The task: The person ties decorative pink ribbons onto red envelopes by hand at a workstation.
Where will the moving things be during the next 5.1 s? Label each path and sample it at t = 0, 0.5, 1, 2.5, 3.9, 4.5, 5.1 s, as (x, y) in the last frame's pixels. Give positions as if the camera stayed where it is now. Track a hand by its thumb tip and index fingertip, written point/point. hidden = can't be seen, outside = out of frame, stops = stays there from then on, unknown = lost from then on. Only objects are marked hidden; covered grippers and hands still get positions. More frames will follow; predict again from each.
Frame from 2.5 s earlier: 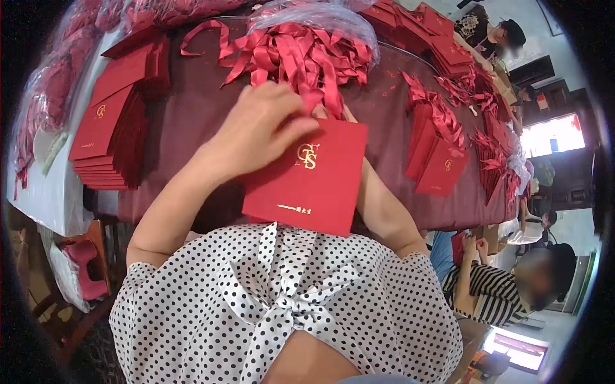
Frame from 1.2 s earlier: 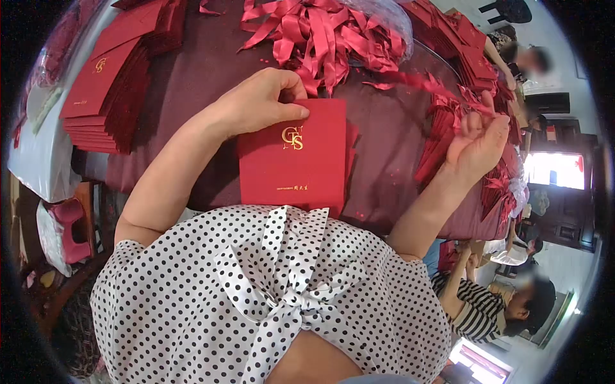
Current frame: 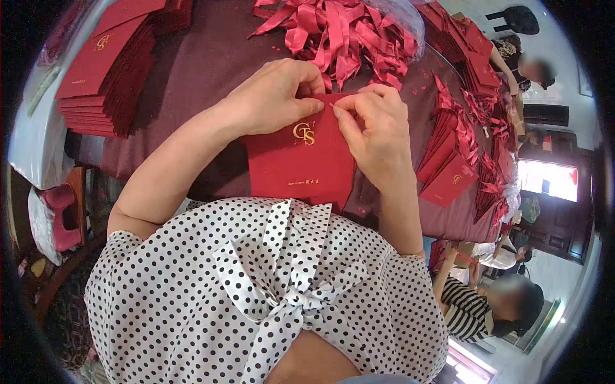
red paper gift bag with gold logo: (300, 151) (307, 154) (311, 163) (330, 151) (332, 170) (346, 170) (333, 167)
pink satin ribbon: hidden hidden hidden (415, 139) (368, 143) (384, 139) (366, 118)
left hand: (316, 105)/(309, 98) (314, 101)/(317, 95) (323, 117)/(333, 112) (322, 117)/(299, 102) (315, 149)/(310, 138) (331, 132)/(322, 129) (335, 121)/(323, 123)
right hand: (337, 111)/(344, 109) (336, 103)/(338, 101) (340, 124)/(345, 115) (447, 206)/(460, 178) (372, 123)/(355, 103) (388, 136)/(382, 126) (346, 139)/(347, 132)

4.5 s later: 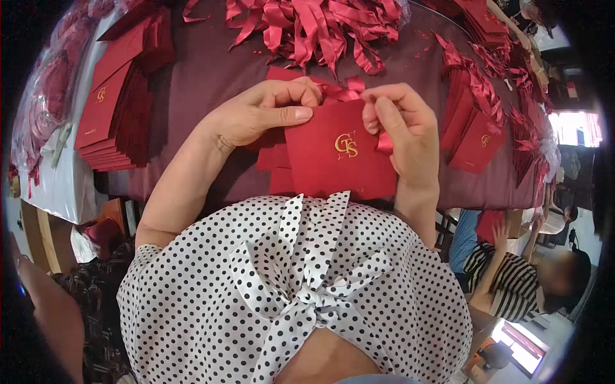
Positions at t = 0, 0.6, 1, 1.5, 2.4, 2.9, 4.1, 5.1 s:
red paper gift bag with gold logo: (340, 152) (325, 152) (321, 155) (328, 152) (322, 178) (334, 183) (479, 161) (477, 97)
pink satin ribbon: (370, 110) (337, 95) (320, 92) (352, 104) (328, 144) (262, 175) (505, 126) (486, 72)
left hand: (312, 117)/(306, 117) (314, 105)/(305, 110) (315, 103)/(303, 111) (312, 110)/(306, 110) (307, 170)/(306, 168) (260, 135)/(258, 119) (306, 83)/(310, 89) (295, 84)/(294, 90)
right hand: (373, 105)/(365, 96) (333, 120)/(332, 113) (324, 117)/(320, 110) (332, 124)/(338, 116) (329, 172)/(328, 160) (340, 193)/(346, 177) (483, 134)/(495, 136) (442, 102)/(491, 99)

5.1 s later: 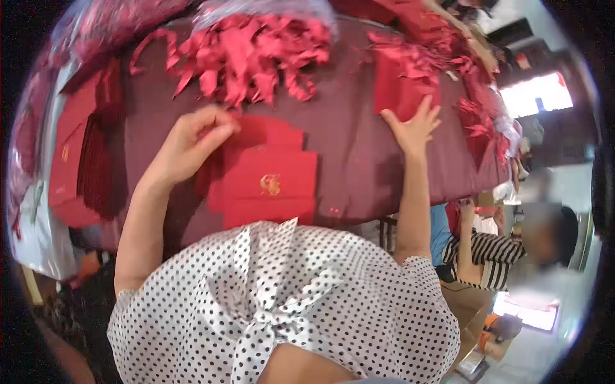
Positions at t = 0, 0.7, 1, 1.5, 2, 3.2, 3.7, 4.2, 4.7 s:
red paper gift bag with gold logo: (415, 98) (416, 117) stops
red paper gift bag with gold logo: (270, 190) (278, 189) (268, 182) (263, 181) (259, 184) (263, 197) (262, 194) (256, 189) (261, 171)
pink satin ribbon: hidden (294, 87) (289, 92) (331, 102) (324, 119) (285, 141) (288, 135) (285, 128) (292, 107)
left hand: (229, 129)/(230, 133) (259, 171)/(260, 148) (241, 161)/(239, 146) (237, 156)/(233, 141) (237, 164)/(230, 150) (247, 183)/(250, 177) (257, 165)/(248, 164) (249, 154)/(244, 158) (232, 140)/(228, 137)
right hand: (380, 112)/(431, 96) (330, 105)/(344, 80) (312, 121)/(318, 117) (376, 139)/(380, 127) (361, 145)/(362, 137) (279, 176)/(273, 169) (273, 172)/(275, 167) (267, 169)/(266, 164) (244, 139)/(248, 127)

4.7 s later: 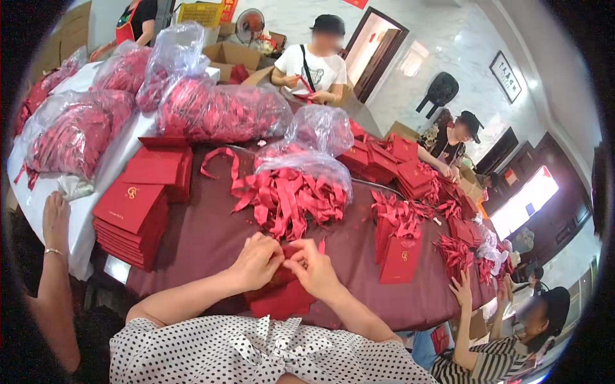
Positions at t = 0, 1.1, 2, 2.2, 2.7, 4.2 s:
red paper gift bag with gold logo: (282, 288) (288, 289) (292, 280) (299, 275) (297, 285) (294, 278)
pink satin ribbon: (321, 248) (279, 248) (351, 250) (322, 251) (299, 248) (297, 249)
left hand: (279, 259)/(277, 256) (253, 226)/(257, 213) (281, 265)/(267, 257) (286, 260)/(273, 254) (288, 264)/(279, 264) (283, 249)/(277, 252)
right hand: (287, 261)/(291, 254) (293, 271)/(300, 262) (389, 241)/(378, 238) (328, 253)/(329, 244) (299, 257)/(298, 255) (294, 262)/(297, 261)

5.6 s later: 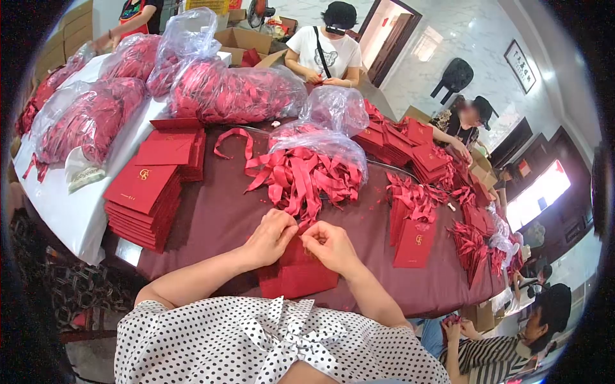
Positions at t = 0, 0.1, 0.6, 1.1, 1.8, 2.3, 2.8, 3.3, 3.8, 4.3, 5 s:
red paper gift bag with gold logo: (307, 266) (305, 266) (298, 271) (298, 268) (296, 272) (306, 267) (322, 244) (291, 268) (270, 262) (268, 259) (278, 254)
pink satin ribbon: hidden hidden (306, 229) (303, 232) (308, 243) (292, 253) (301, 203) (313, 226) (290, 219) (284, 219) hidden
pink satin ribbon: hidden hidden hidden hidden hidden hidden hidden hidden hidden (326, 189) (343, 265)
left hand: (294, 231)/(290, 229) (292, 230)/(290, 227) (296, 238)/(296, 237) (292, 244)/(293, 244) (294, 244)/(291, 244) (274, 226)/(270, 230) (280, 199)/(281, 181) (303, 256)/(307, 229) (286, 236)/(277, 228) (274, 230)/(275, 229) (277, 221)/(274, 221)
right hand: (303, 239)/(304, 236) (302, 242)/(306, 240) (299, 243)/(303, 240) (297, 256)/(301, 248) (288, 280)/(298, 269) (296, 290)/(307, 274) (333, 252)/(348, 231) (326, 232)/(317, 228) (335, 200)/(331, 195) (337, 201)/(327, 197) (349, 217)/(350, 207)

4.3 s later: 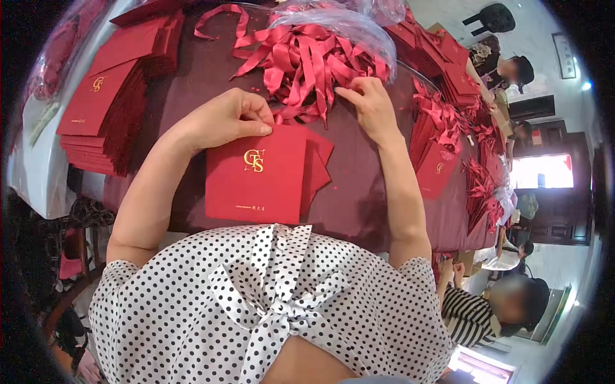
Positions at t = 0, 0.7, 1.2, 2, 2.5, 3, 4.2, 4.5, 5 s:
red paper gift bag with gold logo: (257, 173) (271, 165) (271, 174) (264, 194) (272, 191) (278, 155) (292, 170) (287, 172) (301, 190)
pink satin ribbon: (344, 82) (361, 196) (330, 206) (340, 224) (286, 133) (366, 146) (307, 134) (314, 152) (295, 136)
left hand: (267, 132)/(268, 130) (272, 120)/(268, 118) (279, 132)/(277, 130) (275, 164)/(278, 158) (260, 113)/(263, 96) (267, 124)/(243, 114) (281, 124)/(269, 126) (282, 132)/(268, 132) (279, 157)/(275, 160)
right hand: (356, 99)/(343, 91) (380, 128)/(385, 115) (299, 135)/(301, 129) (286, 171)/(291, 158) (304, 165)/(311, 151) (410, 199)/(423, 188) (301, 139)/(303, 132) (296, 145)/(298, 141) (288, 172)/(295, 159)

